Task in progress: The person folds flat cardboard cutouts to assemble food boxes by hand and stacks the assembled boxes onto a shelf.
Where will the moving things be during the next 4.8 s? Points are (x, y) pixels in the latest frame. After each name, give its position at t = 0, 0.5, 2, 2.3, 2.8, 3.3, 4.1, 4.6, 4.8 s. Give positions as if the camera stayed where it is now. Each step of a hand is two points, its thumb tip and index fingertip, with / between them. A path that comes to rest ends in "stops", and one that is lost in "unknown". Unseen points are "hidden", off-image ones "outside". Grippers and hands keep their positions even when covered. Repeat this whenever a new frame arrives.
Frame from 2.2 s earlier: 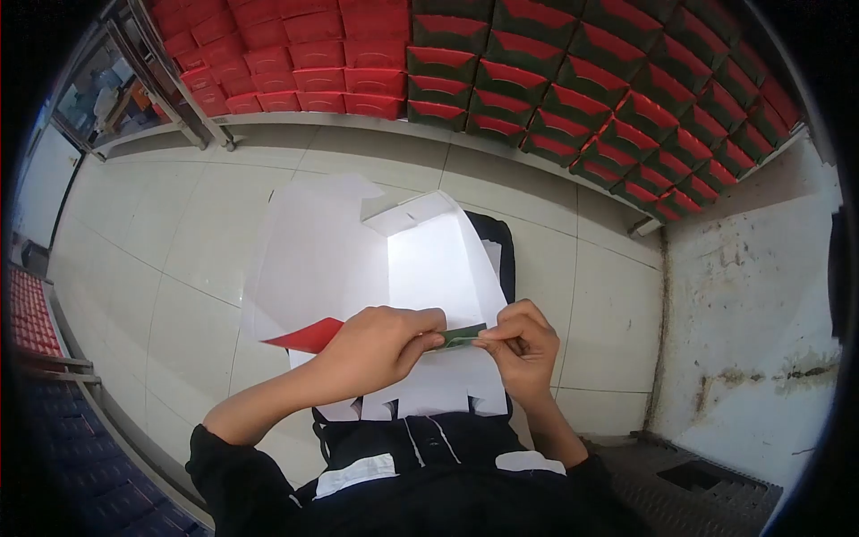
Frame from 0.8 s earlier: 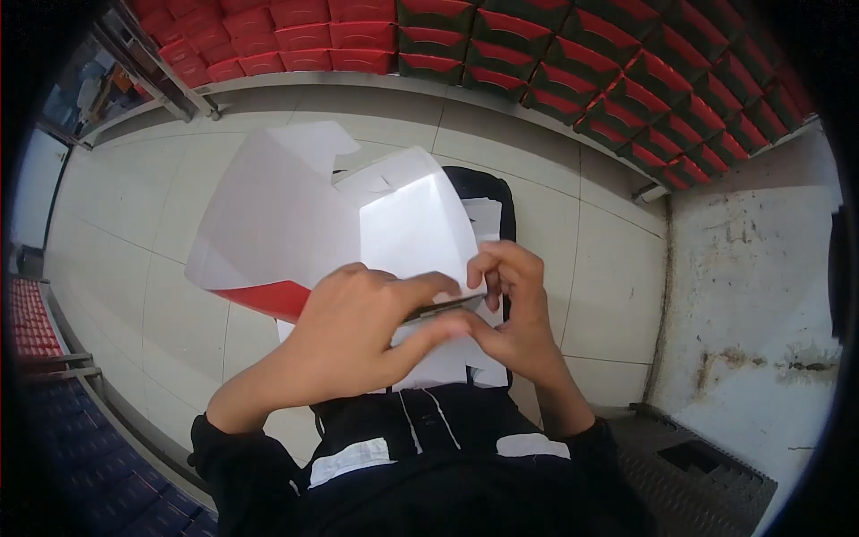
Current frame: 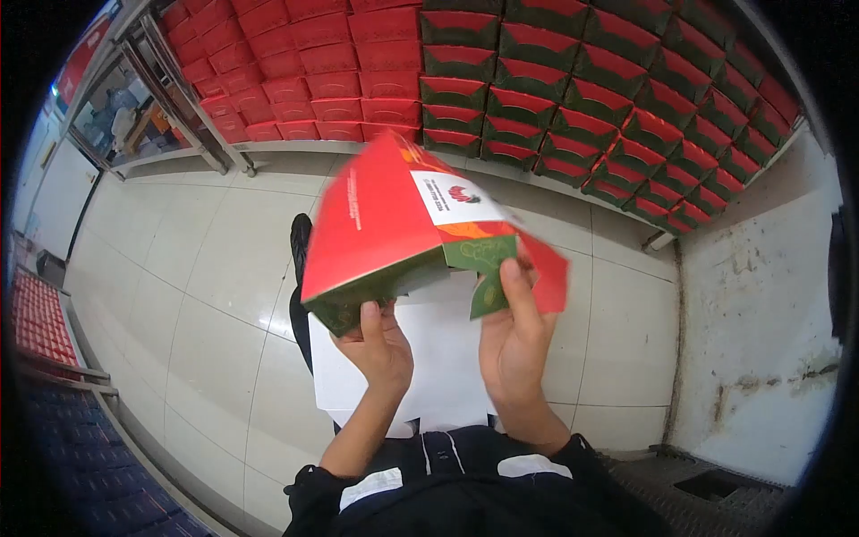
red and green cardboard food box: (409, 235) (377, 241) (413, 360) (422, 365) (426, 349) (428, 344) (439, 344) (449, 324) (449, 332)
left hand: (366, 303)/(350, 276) (391, 296)/(376, 273) (362, 362)/(340, 338) (372, 412)/(363, 351) (377, 385)/(386, 352) (417, 383)/(432, 312) (416, 391)/(429, 321) (436, 381)/(431, 304) (439, 396)/(425, 307)
right hand: (517, 263)/(519, 236) (437, 297)/(445, 267) (472, 378)/(480, 343) (455, 413)/(477, 345) (462, 393)/(456, 367) (435, 383)/(433, 343) (452, 369)/(422, 355) (486, 359)/(494, 322) (478, 348)/(483, 321)

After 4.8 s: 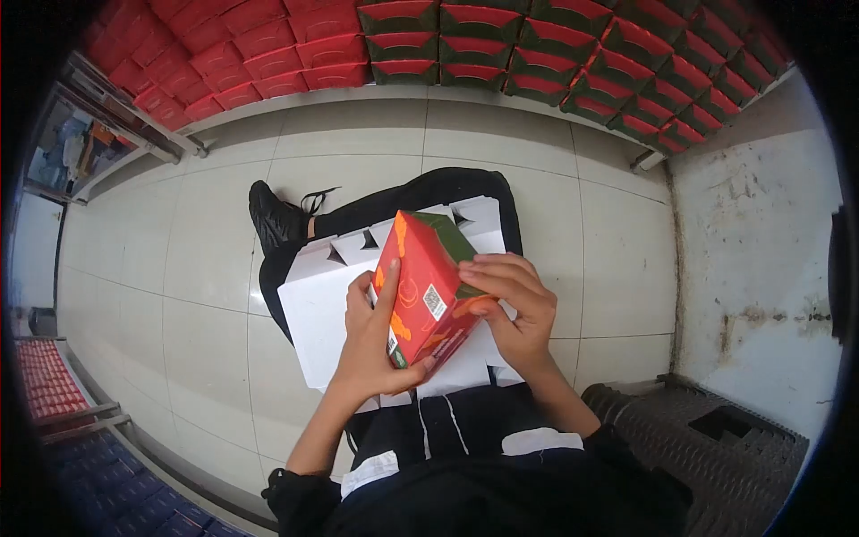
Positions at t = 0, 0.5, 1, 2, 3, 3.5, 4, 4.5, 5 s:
red and green cardboard food box: (427, 289) (381, 267) (332, 254) (362, 272) (340, 270) (339, 290) (353, 289) (351, 284) (231, 299)
left hand: (428, 361)/(395, 262) (384, 298)/(346, 235) (327, 280)/(354, 255) (415, 320)/(400, 277) (301, 286)/(354, 256) (294, 321)/(336, 265) (295, 332)/(337, 281) (290, 322)/(332, 251) (201, 364)/(208, 297)
right hand: (463, 305)/(464, 272) (427, 276)/(442, 216) (394, 360)/(372, 350) (395, 248)/(407, 178) (389, 346)/(364, 333) (420, 279)/(416, 248) (393, 345)/(381, 331) (429, 345)/(408, 338) unknown

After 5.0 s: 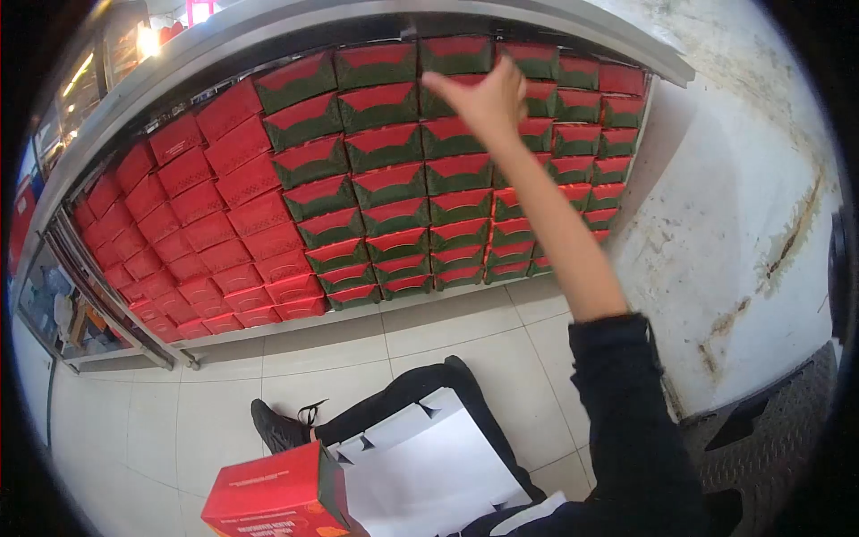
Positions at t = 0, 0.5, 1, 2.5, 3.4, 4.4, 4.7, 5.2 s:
red and green cardboard food box: (279, 497) (276, 470) (283, 467) (303, 469) (282, 463) (473, 270) (553, 162) (514, 88)
left hand: outside/(256, 496) (269, 512)/(258, 488) (274, 512)/(269, 486) (296, 500)/(275, 481) (294, 490)/(272, 470) (486, 247)/(498, 261) (488, 164)/(463, 139) (427, 68)/(423, 39)
right hand: (432, 81)/(503, 57) (403, 11)/outside (456, 15)/outside (533, 42)/(603, 47) (492, 26)/(564, 29) (538, 322)/(498, 388) (592, 216)/(604, 199) (537, 137)/(555, 109)

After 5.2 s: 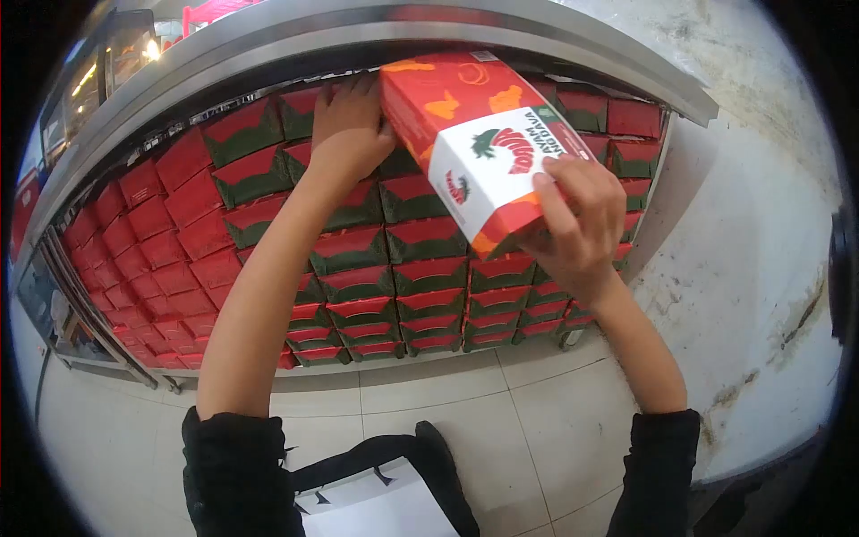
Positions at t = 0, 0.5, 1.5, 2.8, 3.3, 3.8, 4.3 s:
red and green cardboard food box: (483, 148) (474, 139) (471, 116) (432, 75) (432, 70) (421, 54) (433, 54)
left hand: (389, 113)/(387, 75) (367, 99)/(350, 58) (382, 94)/(367, 65) (417, 66)/(363, 65) (384, 73)/(414, 51) (394, 42)/(373, 31) (410, 59)/(384, 44)
right hand: (514, 217)/(540, 182) (496, 199)/(512, 171) (473, 142)/(440, 101) (536, 68)/(565, 75) (535, 72)/(545, 60) (537, 61)/(551, 44) (522, 62)/(534, 37)

